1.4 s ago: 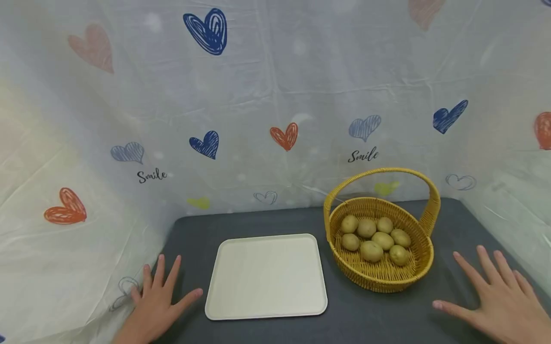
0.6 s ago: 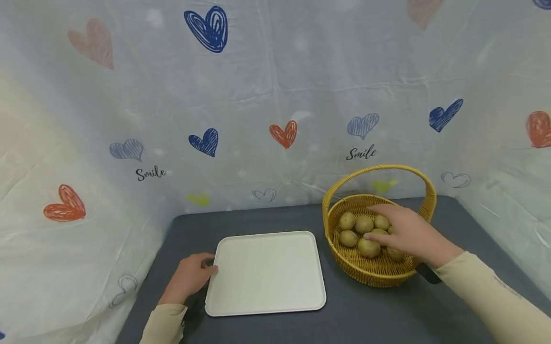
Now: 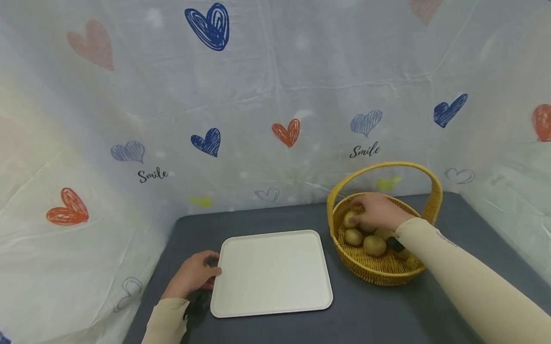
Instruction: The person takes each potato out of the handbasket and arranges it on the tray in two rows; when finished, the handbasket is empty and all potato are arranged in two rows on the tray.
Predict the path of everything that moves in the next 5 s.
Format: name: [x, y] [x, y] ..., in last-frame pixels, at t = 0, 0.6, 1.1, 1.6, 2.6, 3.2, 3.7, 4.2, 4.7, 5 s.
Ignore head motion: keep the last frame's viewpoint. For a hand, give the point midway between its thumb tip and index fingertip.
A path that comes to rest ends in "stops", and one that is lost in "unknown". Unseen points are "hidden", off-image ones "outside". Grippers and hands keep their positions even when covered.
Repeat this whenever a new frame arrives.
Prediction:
yellow-brown potato: [350, 220] [350, 218] [349, 217] [355, 215] [282, 244] [237, 246] [233, 248] [232, 251] stops
right hand: [348, 212] [343, 218] [343, 219] [349, 213] [277, 245] [232, 246] [228, 247] [226, 251] [230, 250] [249, 252]

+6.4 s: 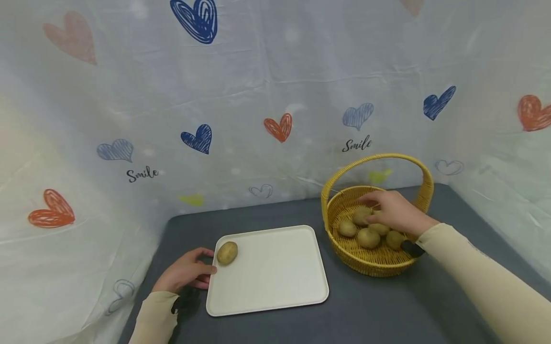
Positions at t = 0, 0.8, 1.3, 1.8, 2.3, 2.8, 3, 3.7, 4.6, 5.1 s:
yellow-brown potato: [362, 216] [361, 216] [360, 214] [343, 225] [299, 240] [257, 244] [252, 246] stops
right hand: [358, 210] [358, 214] [355, 212] [340, 227] [295, 242] [253, 244] [249, 246] [246, 250] stops

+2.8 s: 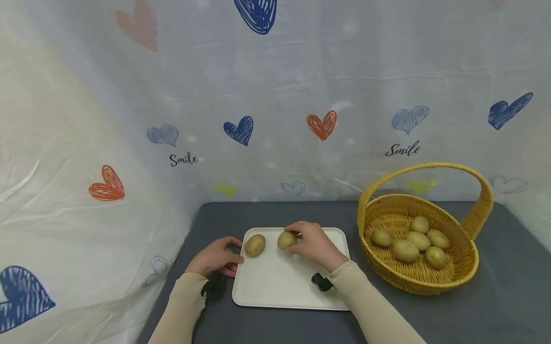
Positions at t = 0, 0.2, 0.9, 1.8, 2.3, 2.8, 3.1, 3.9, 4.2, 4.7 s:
right hand: [284, 241] [279, 242] [276, 246] [275, 245] [274, 245] [274, 244] [275, 244] [274, 242] [279, 242] [339, 252]

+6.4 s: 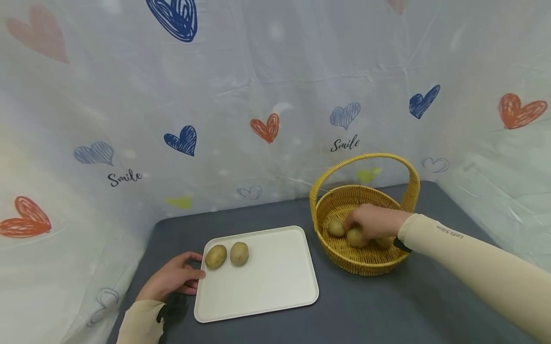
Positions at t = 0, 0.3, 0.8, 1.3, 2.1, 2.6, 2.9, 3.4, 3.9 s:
yellow-brown potato: [357, 237] [357, 237] [348, 231] [328, 235] [265, 246] stops
right hand: [351, 237] [350, 237] [343, 230] [322, 237] [262, 245] stops

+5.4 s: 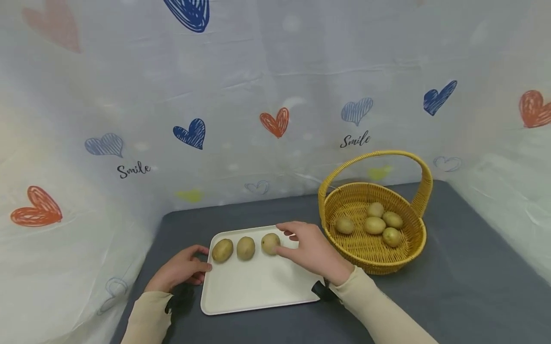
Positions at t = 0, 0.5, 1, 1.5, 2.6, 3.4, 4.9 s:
yellow-brown potato: [375, 225] [375, 225] [375, 225] [373, 226] [363, 225] [310, 236] [295, 239]
right hand: [274, 238] [344, 232] [369, 217] [368, 223] [365, 230] [310, 236] [295, 239]

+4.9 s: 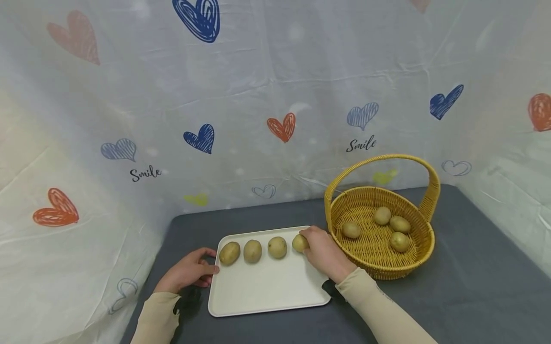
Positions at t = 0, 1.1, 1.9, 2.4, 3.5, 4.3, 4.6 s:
yellow-brown potato: [382, 215] [382, 215] [382, 215] [382, 215] [379, 216] [374, 220] [363, 222]
right hand: [302, 242] [300, 243] [306, 243] [370, 213] [374, 212] [369, 220] [356, 222]

